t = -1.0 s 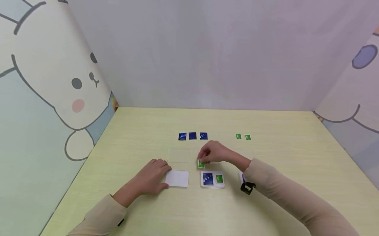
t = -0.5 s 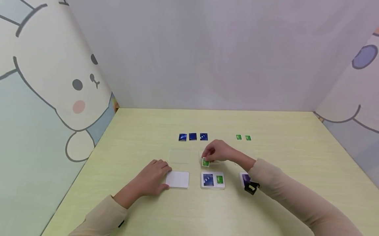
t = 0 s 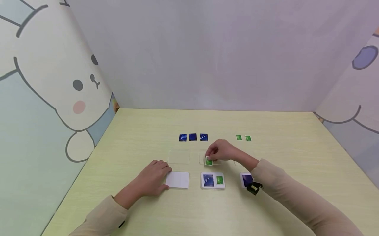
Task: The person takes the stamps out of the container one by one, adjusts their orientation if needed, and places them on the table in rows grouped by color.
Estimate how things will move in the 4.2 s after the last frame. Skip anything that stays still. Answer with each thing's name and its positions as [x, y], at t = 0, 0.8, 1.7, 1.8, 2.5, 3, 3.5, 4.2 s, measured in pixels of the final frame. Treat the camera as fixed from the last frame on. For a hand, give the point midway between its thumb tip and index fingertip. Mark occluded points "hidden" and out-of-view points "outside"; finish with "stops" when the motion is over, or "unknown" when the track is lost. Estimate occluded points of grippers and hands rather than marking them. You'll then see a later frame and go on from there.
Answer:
small green stamp: [208, 162] [213, 160] [218, 155] [218, 155] [223, 150] [226, 147] [228, 144] [230, 141]
right hand: [208, 160] [212, 159] [217, 154] [218, 153] [223, 149] [226, 145] [227, 142] [230, 139]

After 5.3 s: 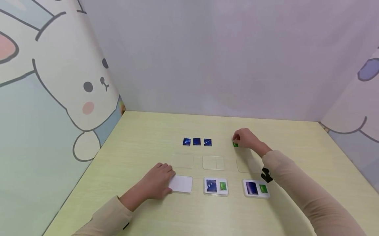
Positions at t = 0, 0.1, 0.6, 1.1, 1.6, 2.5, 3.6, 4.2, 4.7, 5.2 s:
left hand: [172, 186] [171, 185] [171, 184] [174, 183] [178, 179] [190, 175] [200, 177] [205, 178] [209, 181] [212, 184]
right hand: [236, 142] [236, 142] [236, 143] [235, 147] [234, 157] [230, 179] [224, 188] stops

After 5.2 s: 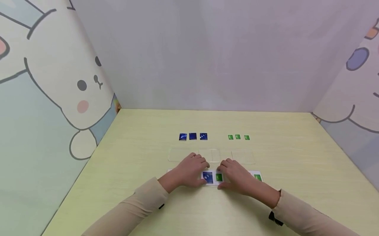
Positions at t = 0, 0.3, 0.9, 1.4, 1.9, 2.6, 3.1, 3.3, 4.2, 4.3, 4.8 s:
blue stamp with white spots: [208, 178] [208, 178] [208, 178] [208, 178] [206, 176] [203, 175] [203, 177] [204, 178] [195, 176] [194, 175] [189, 168]
left hand: [209, 176] [209, 178] [210, 178] [210, 178] [207, 178] [203, 174] [203, 176] [204, 177] [194, 174] [193, 173] [189, 166]

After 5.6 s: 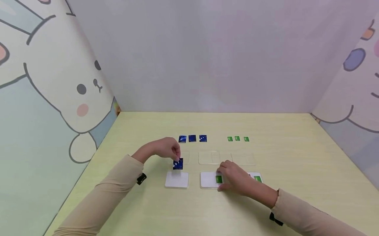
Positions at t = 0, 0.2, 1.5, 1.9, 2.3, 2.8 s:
blue stamp with white spots: [178, 164] [176, 162] [170, 158] [170, 155] [172, 149] [172, 146]
left hand: [177, 162] [175, 161] [168, 155] [169, 152] [170, 147] [170, 144]

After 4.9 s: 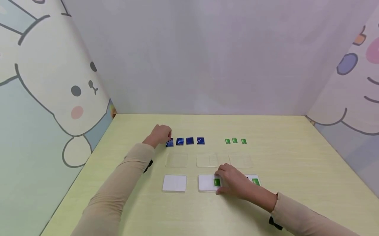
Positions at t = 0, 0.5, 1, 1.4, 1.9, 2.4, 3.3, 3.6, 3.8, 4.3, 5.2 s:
left hand: [168, 141] [168, 140] [168, 139] [167, 139] [169, 138] [178, 140] [195, 153] [199, 158] [201, 161] [206, 168] [212, 177]

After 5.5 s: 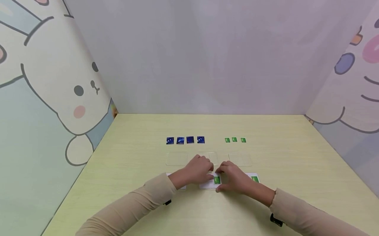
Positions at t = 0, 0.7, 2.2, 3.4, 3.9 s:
small green stamp: [217, 180] [217, 180] [213, 178] [210, 174] [211, 174]

